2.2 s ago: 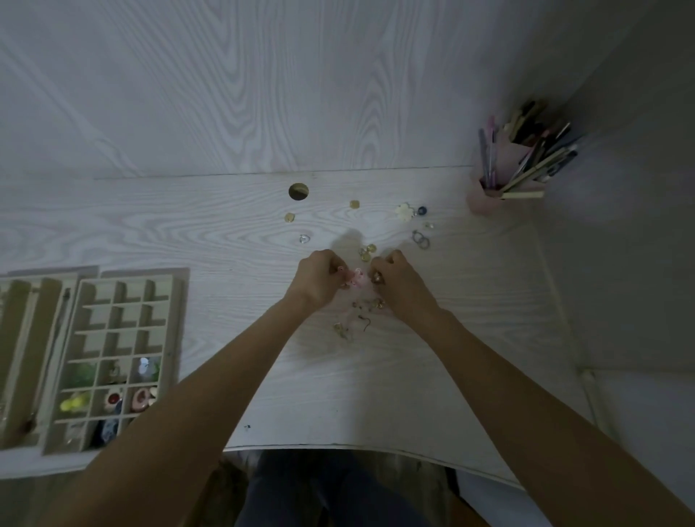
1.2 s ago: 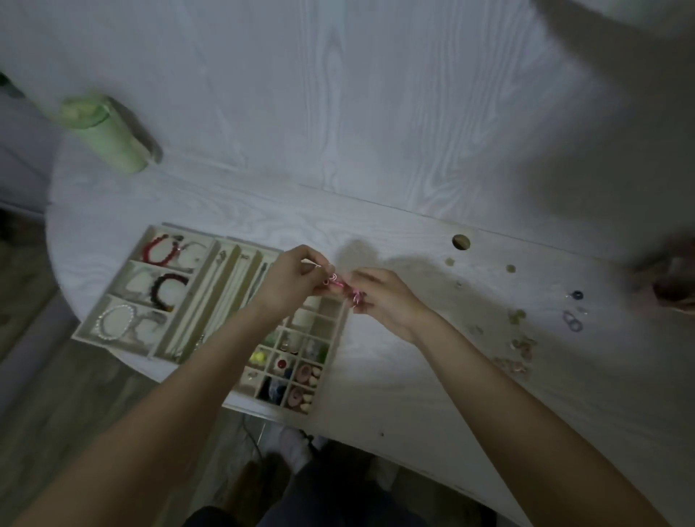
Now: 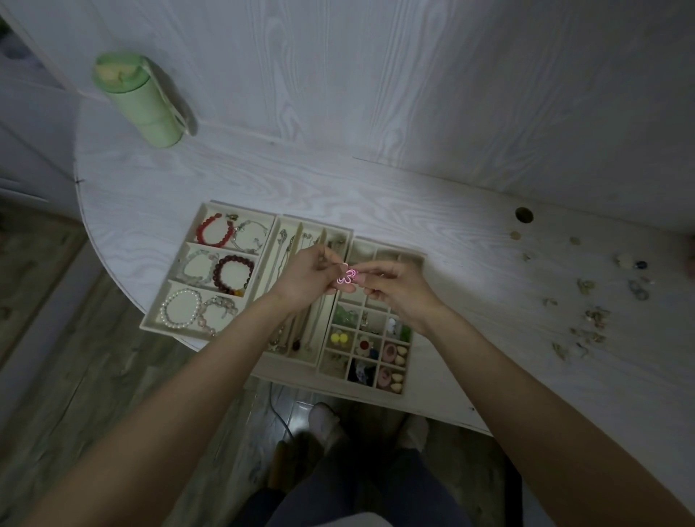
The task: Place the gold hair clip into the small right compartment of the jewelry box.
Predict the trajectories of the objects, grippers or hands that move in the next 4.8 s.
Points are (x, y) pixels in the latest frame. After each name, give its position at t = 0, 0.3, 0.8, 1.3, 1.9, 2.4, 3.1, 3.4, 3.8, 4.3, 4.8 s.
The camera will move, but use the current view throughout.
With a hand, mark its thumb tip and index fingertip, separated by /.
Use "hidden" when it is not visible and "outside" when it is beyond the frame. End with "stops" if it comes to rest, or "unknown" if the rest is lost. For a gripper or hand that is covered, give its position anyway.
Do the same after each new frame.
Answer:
pink flower-shaped accessory: (346, 278) (349, 275) (363, 273) (354, 274) (350, 289) stops
left hand: (345, 266)/(343, 266) (346, 265)/(344, 265) (355, 278)/(361, 272) (351, 274)/(351, 266) (345, 279)/(340, 282) (345, 284)/(349, 279) (344, 282)/(342, 271) (342, 282)/(345, 258) (338, 282)/(343, 267) (333, 294)/(334, 291) (329, 290)/(335, 282)
right hand: (355, 279)/(349, 270) (360, 274)/(356, 273) (368, 271)/(363, 268) (363, 285)/(362, 281) (361, 284)/(358, 287) (370, 286)/(361, 294) (371, 289)/(366, 304) (361, 295)/(360, 298) (367, 288)/(363, 295) (367, 289)/(362, 296) (378, 288)/(363, 291)

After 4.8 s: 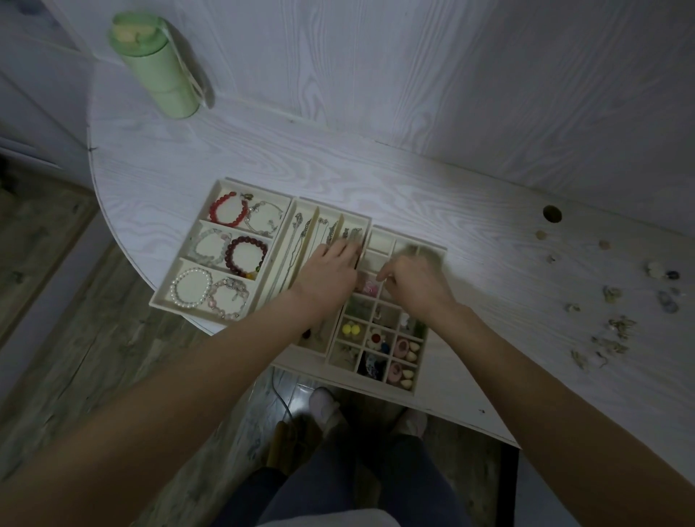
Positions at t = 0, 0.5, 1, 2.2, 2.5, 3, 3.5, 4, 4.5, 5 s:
pink flower-shaped accessory: hidden hidden hidden (390, 268) (390, 269) (377, 260) (371, 268) (367, 281) stops
left hand: (344, 280)/(350, 271) (346, 281)/(349, 272) (338, 281)/(350, 272) (362, 264)/(382, 252) (377, 266)/(383, 252) (363, 256)/(366, 252) (359, 266)/(361, 262) (356, 271)/(357, 269) (356, 269)/(366, 256) (344, 281)/(349, 275)
right hand: (395, 281)/(378, 283) (380, 279)/(377, 278) (387, 286)/(374, 290) (387, 258)/(386, 256) (383, 257)/(388, 252) (383, 259)/(375, 258) (381, 270)/(378, 266) (383, 278)/(376, 292) (388, 280)/(383, 277) (382, 280)/(380, 282)

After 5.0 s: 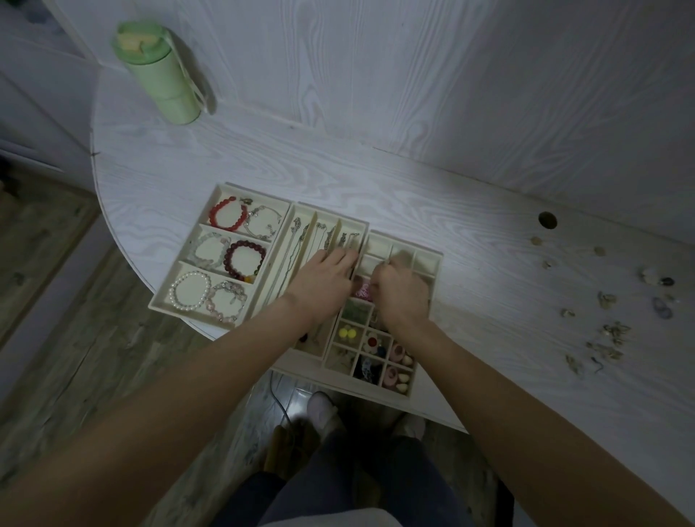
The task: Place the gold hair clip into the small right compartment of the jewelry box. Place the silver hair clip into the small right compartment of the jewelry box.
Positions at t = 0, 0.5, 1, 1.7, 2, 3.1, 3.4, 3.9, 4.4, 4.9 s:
small curved metal clip: (568, 313) (568, 313) (568, 313) (568, 313) (568, 313) (568, 313) (568, 313) (527, 298) (482, 280) (430, 261)
small curved metal clip: hidden hidden hidden hidden hidden hidden hidden (629, 318) (604, 304) (490, 279)
left hand: (341, 285)/(346, 279) (340, 286)/(345, 279) (341, 290)/(345, 282) (341, 285)/(343, 280) (342, 286)/(341, 282) (563, 269)/(560, 260) (567, 316)/(575, 292) (565, 302)/(563, 304) (542, 284)/(535, 281) (428, 267)/(428, 265)
right hand: (379, 285)/(376, 286) (382, 277)/(383, 276) (383, 283)/(373, 283) (382, 291)/(374, 285) (391, 292)/(377, 281) (578, 326)/(571, 303) (623, 350)/(626, 316) (631, 325)/(622, 314) (610, 308)/(596, 302) (487, 281)/(480, 279)

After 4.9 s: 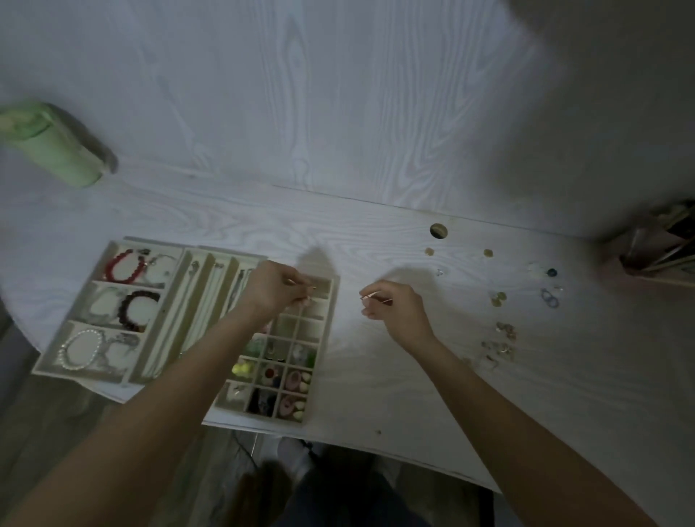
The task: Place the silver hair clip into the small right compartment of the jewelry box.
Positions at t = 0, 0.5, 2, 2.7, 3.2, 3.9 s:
small curved metal clip: (308, 287) (286, 315) hidden hidden hidden hidden
small curved metal clip: (370, 296) (331, 307) (325, 312) (316, 314) (292, 308) (290, 311)
left hand: (307, 293)/(308, 291) (287, 314)/(289, 309) (290, 320)/(293, 314) (285, 321)/(286, 314) (289, 306)/(292, 300) (279, 306)/(288, 305)
right hand: (368, 298)/(362, 297) (331, 309)/(327, 305) (324, 315)/(320, 310) (321, 313)/(313, 307) (298, 309)/(294, 306) (296, 309)/(294, 307)

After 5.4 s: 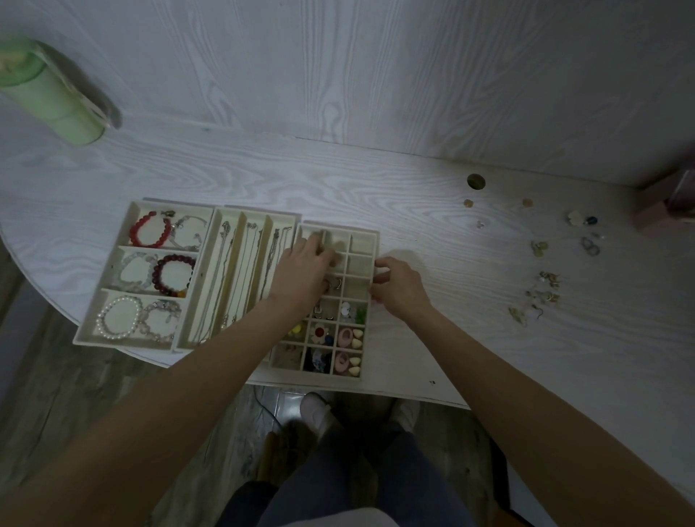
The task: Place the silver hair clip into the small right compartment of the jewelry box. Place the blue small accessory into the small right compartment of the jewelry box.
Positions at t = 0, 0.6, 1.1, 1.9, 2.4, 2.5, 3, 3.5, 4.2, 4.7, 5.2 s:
small gold clip: (516, 314) (516, 314) (516, 314) (516, 314) hidden hidden hidden hidden hidden (521, 277) (403, 268)
small gold clip: hidden hidden hidden hidden hidden hidden (552, 299) (551, 301) (558, 288) (540, 279) (416, 263)
left hand: (328, 279)/(333, 250) (328, 278)/(324, 269) (332, 280)/(327, 270) (332, 279)/(330, 272) (441, 261)/(440, 252) (471, 265)/(470, 258) (529, 305)/(523, 287) (510, 296)/(512, 284) (522, 292)/(511, 288) (512, 252)/(513, 261) (395, 251)/(410, 260)
right hand: (367, 286)/(371, 266) (368, 287)/(371, 266) (368, 286)/(373, 265) (369, 285)/(371, 267) (482, 275)/(478, 264) (515, 281)/(508, 268) (555, 310)/(550, 292) (556, 295)/(553, 298) (565, 281)/(568, 278) (538, 263)/(535, 264) (414, 269)/(417, 264)

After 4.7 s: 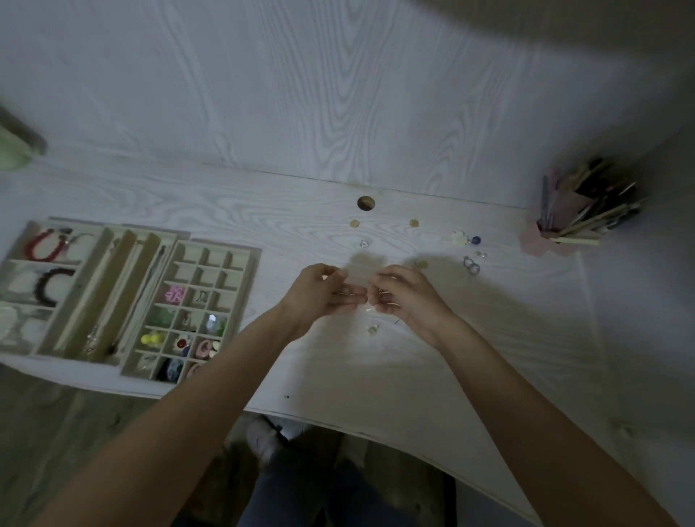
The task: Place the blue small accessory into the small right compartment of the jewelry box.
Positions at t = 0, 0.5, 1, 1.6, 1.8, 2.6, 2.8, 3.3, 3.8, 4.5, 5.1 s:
small gold clip: (350, 291) (223, 279) (163, 279) (197, 290) (210, 292) (211, 297) (211, 298) (211, 302) (211, 302) (211, 302) hidden
small gold clip: (372, 293) (237, 276) (187, 281) hidden hidden hidden hidden hidden hidden (233, 300) (198, 288)
left hand: (345, 267)/(352, 276) (223, 264)/(234, 272) (162, 269)/(166, 272) (195, 289)/(199, 288) (212, 295)/(204, 295) (191, 303)/(214, 290) (187, 303)/(211, 290) (185, 304)/(216, 287) (189, 303)/(213, 290) (176, 301)/(204, 283) (191, 283)/(207, 276)
right hand: (371, 278)/(367, 279) (238, 281)/(237, 276) (186, 282)/(182, 282) (222, 293)/(229, 298) (233, 299)/(239, 305) (230, 297)/(235, 303) (234, 305)/(232, 309) (232, 305)/(227, 303) (235, 308)/(226, 299) (241, 293)/(225, 293) (193, 295)/(199, 281)

